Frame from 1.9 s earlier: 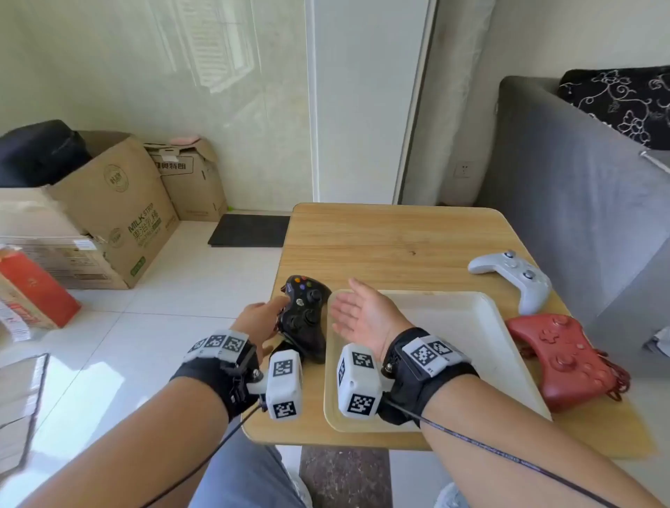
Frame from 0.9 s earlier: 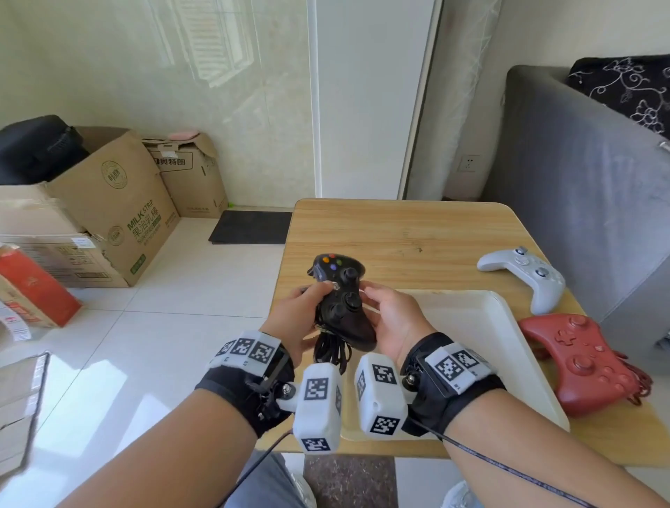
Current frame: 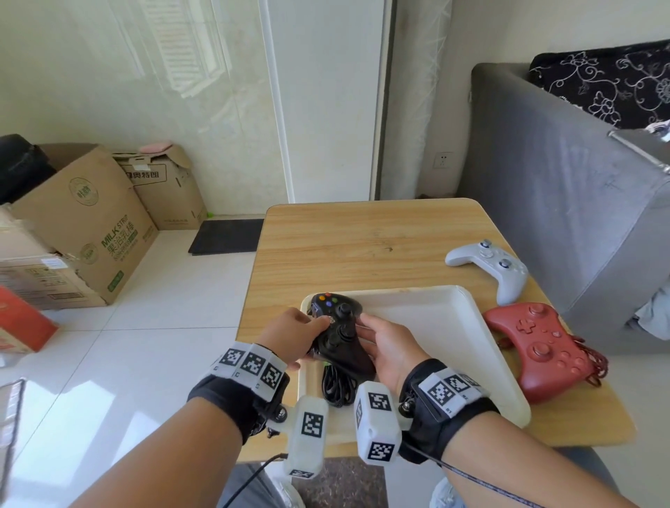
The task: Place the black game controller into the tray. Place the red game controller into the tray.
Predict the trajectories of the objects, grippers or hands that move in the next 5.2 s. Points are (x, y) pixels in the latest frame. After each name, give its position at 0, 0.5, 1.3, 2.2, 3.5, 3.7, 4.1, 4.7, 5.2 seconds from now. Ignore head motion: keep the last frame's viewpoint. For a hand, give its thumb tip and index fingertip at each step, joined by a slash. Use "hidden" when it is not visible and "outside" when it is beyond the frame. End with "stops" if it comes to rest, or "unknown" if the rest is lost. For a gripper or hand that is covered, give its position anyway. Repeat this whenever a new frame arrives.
red game controller: (539, 346) (539, 346) (539, 346) (547, 338) (411, 330) (411, 333) (412, 333) (414, 320) (426, 311)
left hand: (328, 313)/(313, 322) (374, 285)/(364, 288) (540, 312)/(539, 337) (529, 322)/(536, 334) (409, 301)/(407, 323) (407, 308)/(408, 327) (407, 307)/(407, 327) (436, 323)/(436, 326) (432, 301)/(431, 338)
right hand: (360, 316)/(347, 321) (420, 300)/(409, 299) (563, 305)/(562, 320) (557, 309)/(550, 316) (419, 301)/(417, 314) (421, 301)/(421, 310) (424, 350)/(431, 299) (435, 323)/(429, 288) (440, 322)/(445, 282)

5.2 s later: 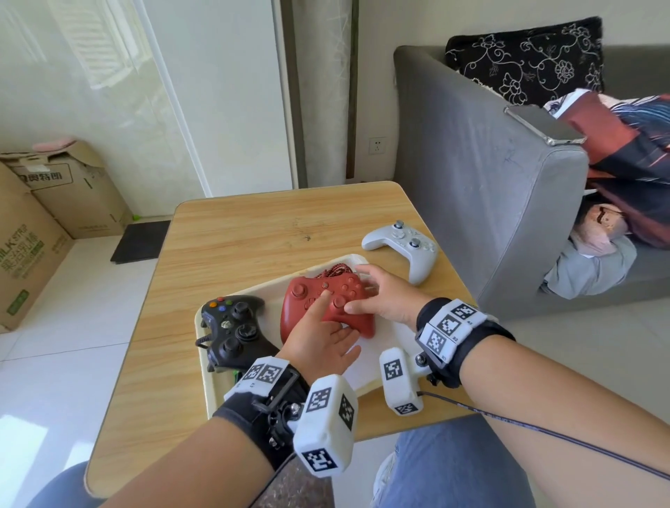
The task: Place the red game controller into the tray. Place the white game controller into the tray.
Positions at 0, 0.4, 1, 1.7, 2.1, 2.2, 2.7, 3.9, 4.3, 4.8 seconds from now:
white game controller: (404, 242) (404, 242) (404, 242) (405, 240) (404, 244) (405, 242) (381, 226) (339, 342) stops
left hand: (328, 289)/(340, 327) (327, 286)/(342, 320) (353, 219)/(359, 238) (383, 207)/(376, 222) (381, 232)/(368, 234) (383, 229)/(370, 231) (348, 229)/(346, 225) (315, 353)/(313, 351) (310, 341)/(308, 339) (222, 289)/(220, 288)
right hand: (344, 309)/(353, 267) (348, 315)/(351, 288) (403, 247)/(409, 245) (423, 248)/(421, 253) (425, 256)/(422, 263) (427, 257)/(425, 262) (415, 248)/(414, 245) (380, 328)/(359, 308) (377, 322)/(357, 306) (380, 295)/(374, 302)

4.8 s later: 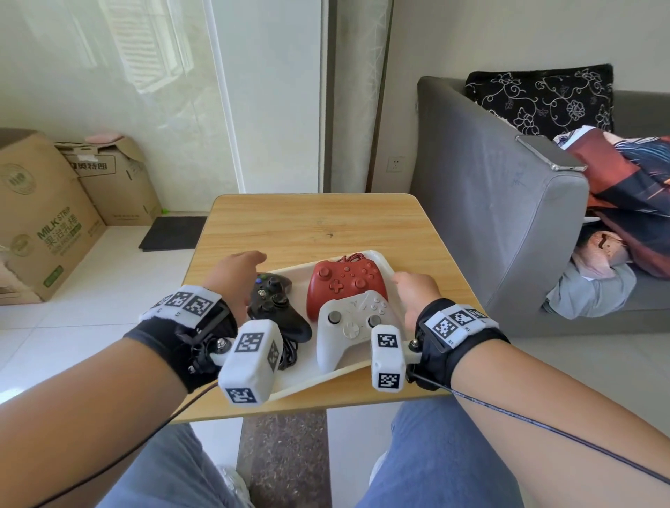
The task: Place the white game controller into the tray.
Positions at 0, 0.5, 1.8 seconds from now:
black game controller: (274, 304) (274, 304) (233, 223)
red game controller: (345, 282) (345, 282) (298, 219)
white game controller: (354, 320) (354, 320) (296, 251)
white plastic tray: (317, 322) (322, 319) (283, 249)
left hand: (268, 258)/(262, 261) (256, 305)/(247, 315) (212, 224)/(202, 230)
right hand: (396, 281)/(389, 288) (399, 290)/(408, 302) (347, 232)/(348, 239)

